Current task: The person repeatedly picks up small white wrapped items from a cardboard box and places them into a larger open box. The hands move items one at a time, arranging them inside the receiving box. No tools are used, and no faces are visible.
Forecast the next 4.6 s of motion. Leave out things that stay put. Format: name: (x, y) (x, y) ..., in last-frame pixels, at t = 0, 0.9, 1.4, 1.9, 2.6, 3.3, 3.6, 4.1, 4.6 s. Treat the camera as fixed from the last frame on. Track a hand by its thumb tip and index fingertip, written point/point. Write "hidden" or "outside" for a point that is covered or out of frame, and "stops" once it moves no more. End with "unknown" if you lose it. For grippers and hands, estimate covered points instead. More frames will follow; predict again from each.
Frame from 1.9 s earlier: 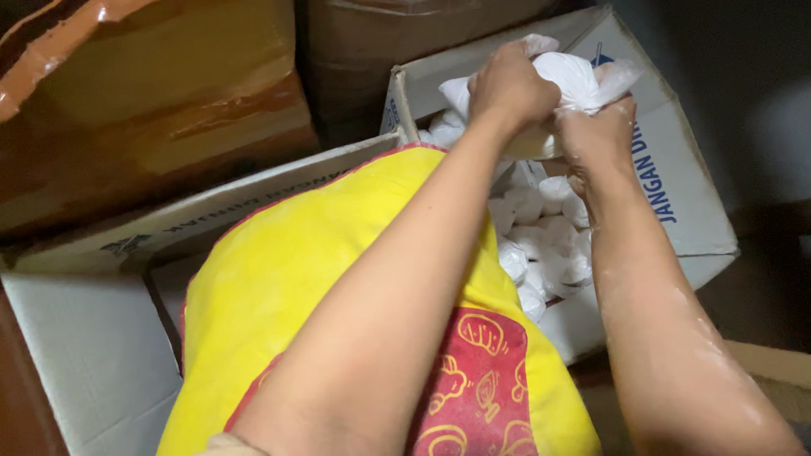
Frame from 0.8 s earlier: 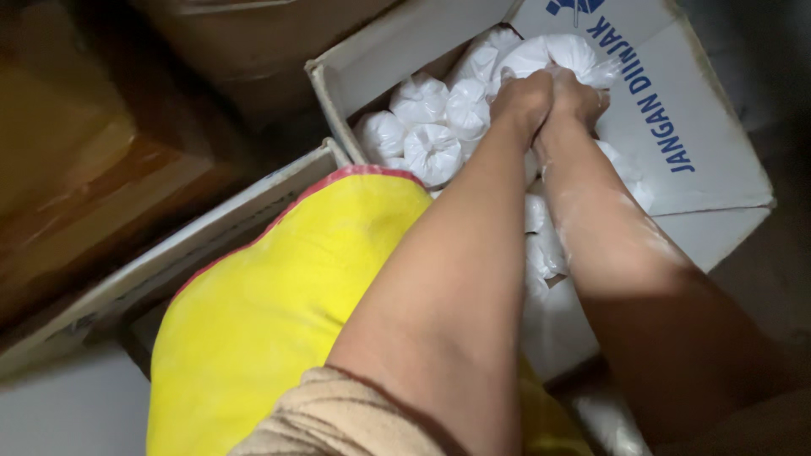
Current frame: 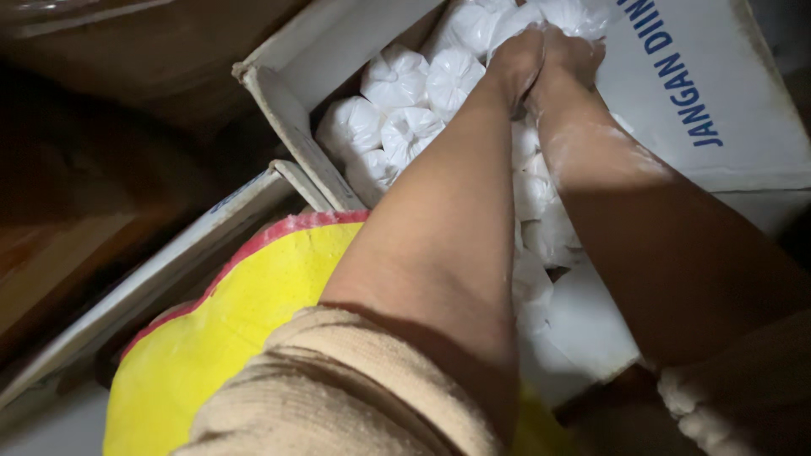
white powder bag: (553, 22) (523, 76) (525, 81) (534, 78) hidden hidden hidden (424, 433) (424, 433)
left hand: (534, 26)/(537, 41) (527, 92)/(530, 108) (522, 99)/(528, 121) (525, 102)/(521, 116) (514, 70)/(519, 82) (408, 216)/(414, 193) (293, 343)/(288, 279) outside outside
right hand: (548, 33)/(580, 42) (525, 86)/(516, 89) (531, 93)/(521, 94) (538, 88)/(525, 86) (538, 72)/(519, 63) (417, 183)/(394, 167) (331, 259)/(296, 239) outside outside

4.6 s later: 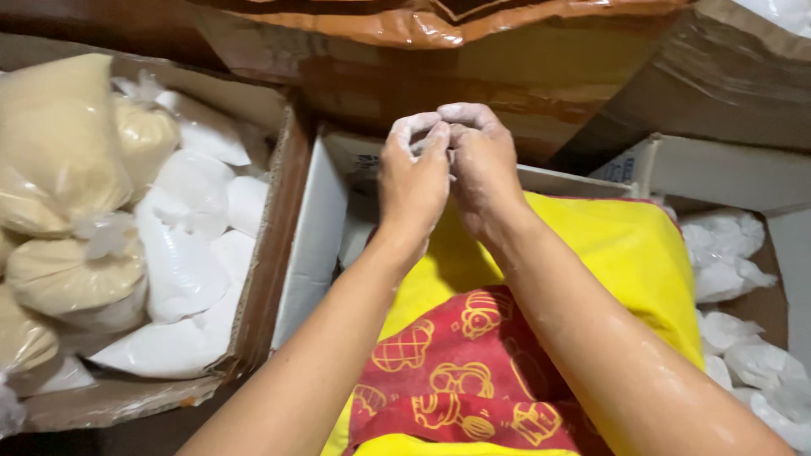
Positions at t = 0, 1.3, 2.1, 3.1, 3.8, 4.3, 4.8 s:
white powder bag: (177, 342) (177, 342) (191, 224) (191, 236) (164, 204) (194, 151) (299, 126)
left hand: (441, 127)/(438, 118) (199, 222)/(193, 203) (230, 250)/(197, 212) (220, 237)/(184, 210) (124, 219)/(141, 194) (88, 168)/(109, 156) (277, 136)/(294, 117)
right hand: (444, 128)/(444, 109) (205, 211)/(208, 205) (259, 231)/(265, 231) (210, 214)/(208, 217) (142, 139)/(144, 158) (244, 60)/(249, 67) (379, 42)/(373, 65)

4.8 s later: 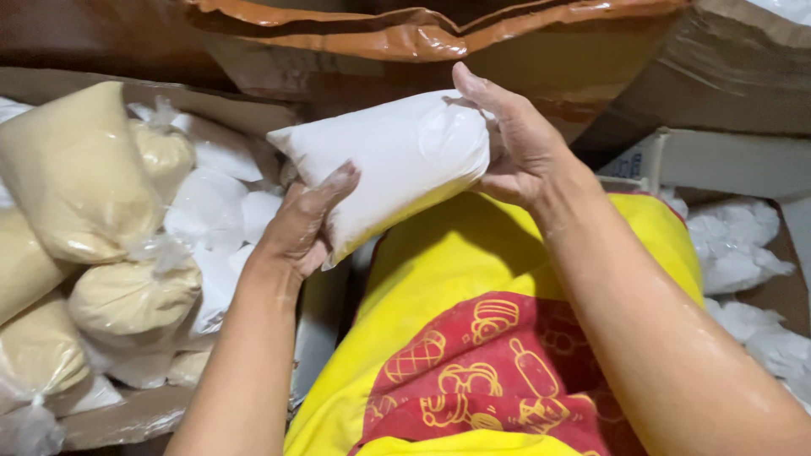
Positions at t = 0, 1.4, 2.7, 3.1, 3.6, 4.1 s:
white powder bag: (387, 165) (678, 164) outside (773, 185) (741, 166) (743, 151)
left hand: (352, 173)/(358, 146) (695, 120)/(672, 122) outside outside outside/(808, 140) outside/(785, 166)
right hand: (465, 67)/(450, 90) (788, 177)/(715, 154) outside outside/(803, 174) (770, 187)/(758, 162) (788, 197)/(749, 187)

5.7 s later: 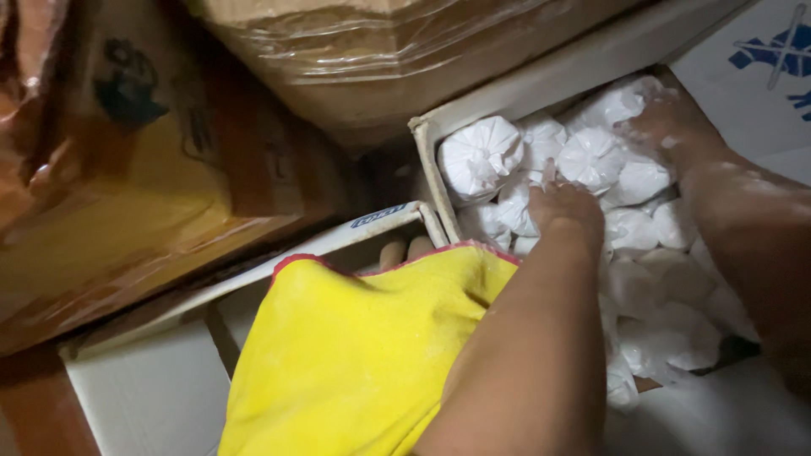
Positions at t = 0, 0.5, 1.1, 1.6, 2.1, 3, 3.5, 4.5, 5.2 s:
white powder bag: (637, 176) (637, 176) (651, 173) (687, 169) (706, 162) (697, 130) (690, 165) stops
left hand: (586, 203)/(575, 185) (592, 198)/(581, 172) (581, 208)/(569, 181) (585, 217)/(573, 184) (584, 214)/(572, 186) (606, 182)/(587, 161) (630, 161)/(609, 142) (676, 219)/(671, 188) (559, 275)/(560, 224)
right hand: (629, 105)/(637, 86) (625, 104)/(628, 85) (639, 111)/(643, 91) (650, 181)/(720, 160) (689, 171)/(734, 158) (656, 144)/(689, 136) (651, 185)/(676, 174) (688, 232)/(688, 205) (596, 290)/(576, 257)

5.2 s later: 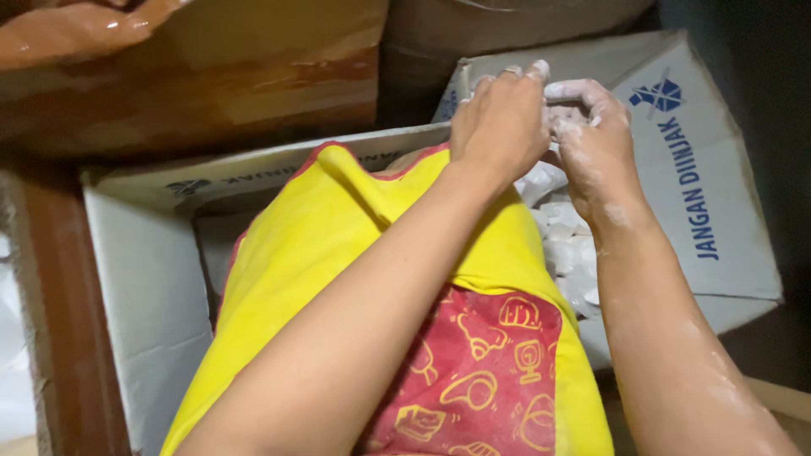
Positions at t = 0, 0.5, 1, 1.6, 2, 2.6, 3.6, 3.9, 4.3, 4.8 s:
white powder bag: hidden hidden outside outside outside outside outside hidden outside (112, 193)
left hand: (532, 109)/(536, 77) (328, 149)/(310, 113) outside outside outside outside outside outside (21, 249)/outside (273, 182)/(220, 142)
right hand: (553, 120)/(544, 97) (340, 139)/(330, 117) outside outside outside outside outside outside (42, 193)/(8, 240) (283, 175)/(246, 167)

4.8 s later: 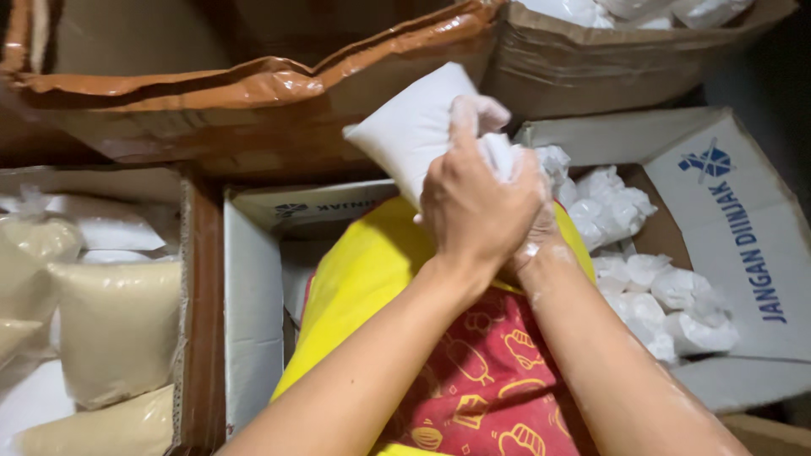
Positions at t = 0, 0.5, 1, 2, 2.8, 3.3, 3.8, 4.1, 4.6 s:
white powder bag: (428, 137) (641, 137) (658, 174) (656, 191) (655, 202) hidden hidden hidden hidden
left hand: (524, 150)/(495, 116) (747, 179)/(742, 136) (712, 211)/(715, 186) (639, 147)/(642, 144) (646, 155)/(640, 152) (659, 160)/(661, 148) (679, 118)/(661, 120) (619, 83)/(610, 119) (422, 98)/(459, 128)
right hand: (496, 156)/(461, 148) (632, 201)/(641, 193) (665, 211)/(680, 193) (663, 167)/(631, 164) (660, 179)/(641, 169) (699, 183)/(683, 181) (687, 144)/(678, 142) (677, 96)/(664, 121) (504, 86)/(520, 126)

